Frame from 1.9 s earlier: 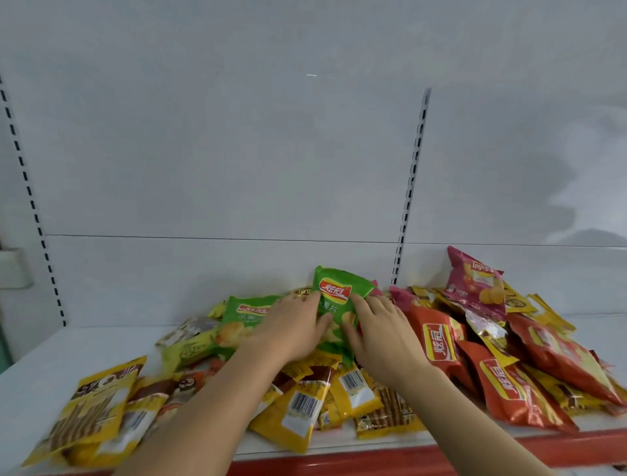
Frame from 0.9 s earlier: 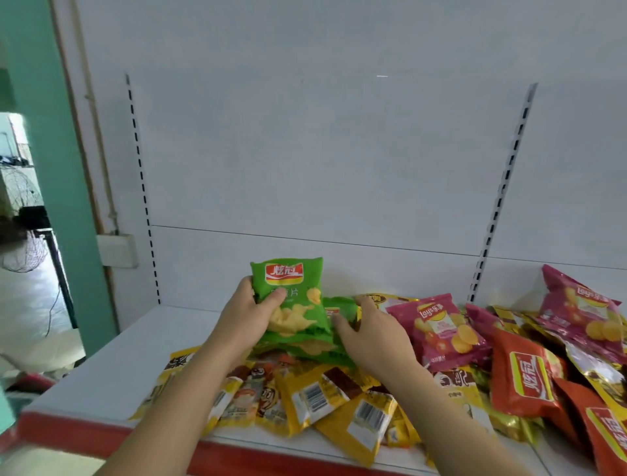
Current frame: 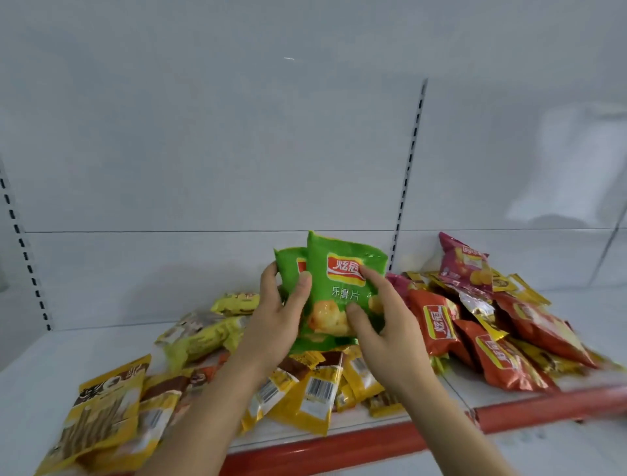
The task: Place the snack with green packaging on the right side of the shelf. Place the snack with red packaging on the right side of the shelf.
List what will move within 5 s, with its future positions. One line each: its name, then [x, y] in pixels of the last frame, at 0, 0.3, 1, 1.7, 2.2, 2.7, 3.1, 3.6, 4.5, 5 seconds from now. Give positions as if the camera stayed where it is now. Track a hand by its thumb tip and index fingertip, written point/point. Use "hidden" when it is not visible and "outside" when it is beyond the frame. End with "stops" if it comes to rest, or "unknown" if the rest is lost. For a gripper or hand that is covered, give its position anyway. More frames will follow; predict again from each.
green chip bag: [294, 285] [407, 280] outside outside outside outside hidden hidden hidden hidden
green chip bag: [341, 287] [451, 293] outside outside outside outside outside outside outside hidden
left hand: [309, 272]/[295, 256] [448, 294]/[420, 261] outside outside outside outside outside outside outside outside/[626, 298]
right hand: [350, 305]/[358, 266] [462, 317]/[479, 273] outside outside outside outside outside outside outside outside/[618, 283]

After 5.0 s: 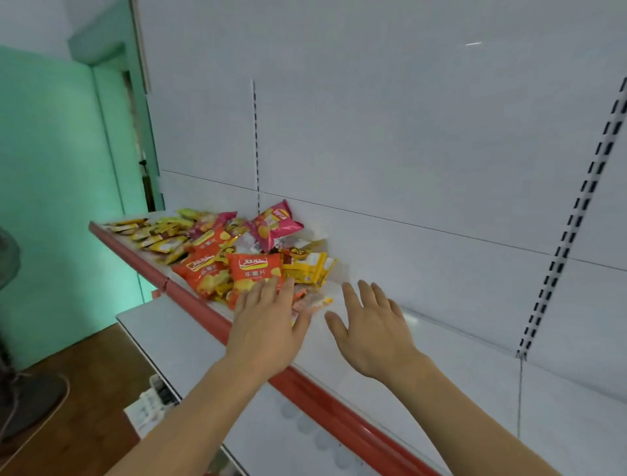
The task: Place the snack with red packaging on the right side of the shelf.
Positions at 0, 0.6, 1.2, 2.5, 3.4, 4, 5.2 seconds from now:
red chip bag: [255, 272] [248, 280] [205, 233] [177, 209] [175, 217] [184, 229] [548, 419]
red chip bag: [203, 272] [203, 272] [203, 272] [178, 234] [174, 201] [190, 210] [546, 368]
red chip bag: [209, 241] [209, 241] hidden hidden [188, 212] [157, 208] outside
left hand: [311, 301]/[289, 271] [240, 275]/[238, 258] [203, 224]/[200, 213] [172, 207]/[182, 205] [167, 205]/[176, 204] [177, 216]/[188, 210] [582, 434]/[557, 362]
right hand: [330, 310]/[347, 278] [237, 281]/[266, 266] [211, 243]/[217, 224] [174, 208]/[182, 196] [200, 213]/[227, 204] [172, 204]/[206, 198] outside

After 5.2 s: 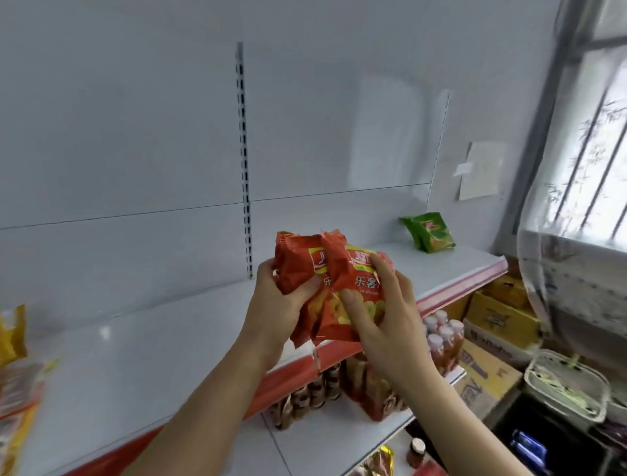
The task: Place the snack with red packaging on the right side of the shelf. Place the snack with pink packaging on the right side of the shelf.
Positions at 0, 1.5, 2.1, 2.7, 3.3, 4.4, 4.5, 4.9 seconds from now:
red chip bag: [309, 280] [389, 238] [394, 240] [394, 240] hidden hidden hidden hidden
red chip bag: [289, 260] [384, 222] [385, 231] stops
red chip bag: [353, 292] [403, 243] [414, 247] stops
left hand: [322, 273]/[292, 253] [385, 222]/[373, 230] [385, 232]/[364, 227] [306, 271]/[270, 249] outside outside outside unknown
right hand: [345, 293]/[370, 252] [414, 239]/[411, 217] [404, 237]/[398, 222] [336, 276]/[325, 244] outside/[0, 352] outside outside outside

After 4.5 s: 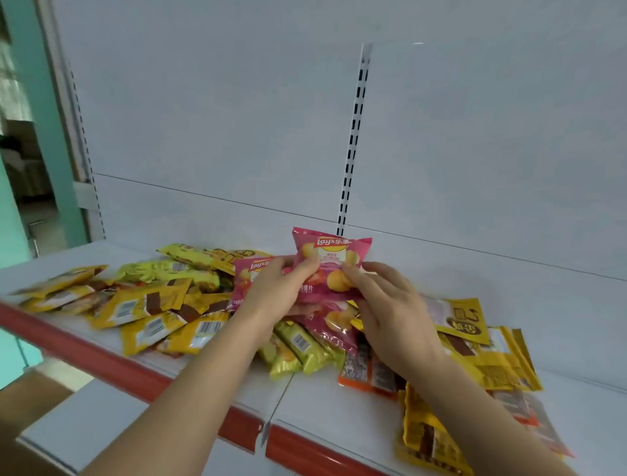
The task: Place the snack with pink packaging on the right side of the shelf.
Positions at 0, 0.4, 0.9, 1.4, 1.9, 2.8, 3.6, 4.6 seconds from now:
pink Lay's chip bag: [329, 265] [232, 250] [204, 255] [216, 241] [234, 237] [243, 240] [589, 360] outside
pink Lay's chip bag: [253, 277] [274, 281] [293, 247] [256, 248] [274, 255] [275, 246] outside outside
pink Lay's chip bag: [330, 323] [330, 323] [330, 323] [330, 323] [318, 296] [297, 255] outside outside
left hand: [319, 250]/[310, 260] [223, 236]/[219, 245] [188, 240]/[184, 241] [217, 223]/[235, 240] [250, 237]/[245, 234] [254, 233]/[251, 230] outside outside
right hand: [367, 298]/[350, 265] [279, 283]/[295, 249] [277, 262]/[294, 240] [228, 277]/[244, 246] [305, 311]/[321, 278] [280, 264]/[287, 238] outside unknown

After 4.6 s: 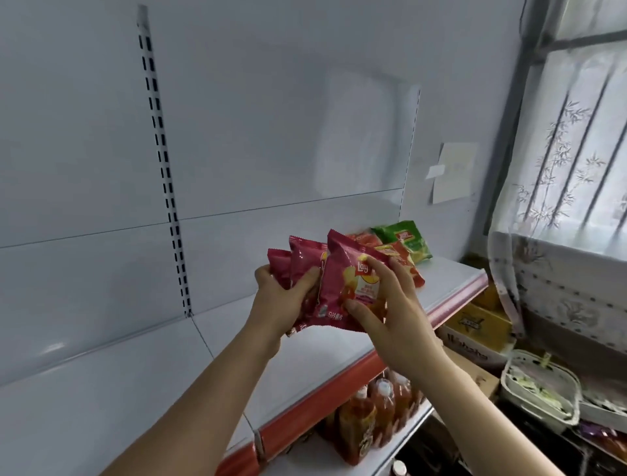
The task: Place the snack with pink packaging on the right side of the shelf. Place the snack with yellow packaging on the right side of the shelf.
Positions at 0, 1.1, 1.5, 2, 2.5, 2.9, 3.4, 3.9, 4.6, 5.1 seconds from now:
pink Lay's chip bag: [280, 270] [299, 262] [298, 260] [298, 260] [298, 260] hidden hidden hidden hidden hidden
pink Lay's chip bag: [309, 270] [320, 255] [318, 257] [318, 257] [318, 257] hidden hidden hidden hidden hidden
pink Lay's chip bag: [353, 283] [329, 291] [325, 298] [344, 284] [344, 284] hidden hidden hidden hidden hidden
left hand: [318, 264]/[284, 263] [322, 266]/[298, 261] [317, 269]/[293, 262] [281, 289]/[248, 267] outside outside outside outside outside outside
right hand: [349, 302]/[368, 255] [351, 272]/[348, 257] [346, 275]/[346, 260] [312, 286]/[315, 257] outside/[46, 381] outside outside outside outside outside

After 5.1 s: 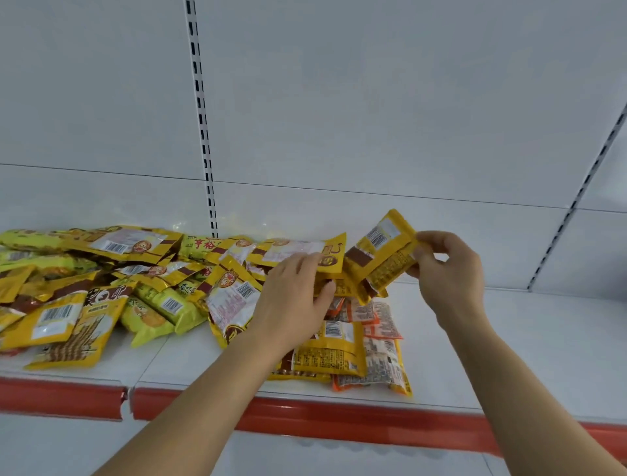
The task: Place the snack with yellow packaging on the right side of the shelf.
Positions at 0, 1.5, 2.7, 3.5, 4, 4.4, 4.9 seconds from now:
yellow wafer roll packets: [380, 253] [311, 270] [285, 290] [241, 283] [209, 293] [127, 289] [34, 287]
yellow wafer roll packet: [86, 328] [86, 328] [86, 328] [86, 328] [86, 328] [79, 337] [70, 350]
left hand: [333, 278]/[320, 249] [313, 255]/[306, 250] [290, 263]/[281, 261] [244, 263]/[226, 257] [192, 238]/[209, 251] [114, 248]/[118, 250] outside
right hand: [424, 247]/[417, 237] [362, 243]/[358, 226] [303, 275]/[310, 286] [339, 282]/[334, 287] [246, 310]/[240, 309] [160, 300]/[146, 288] [91, 320]/[115, 304]

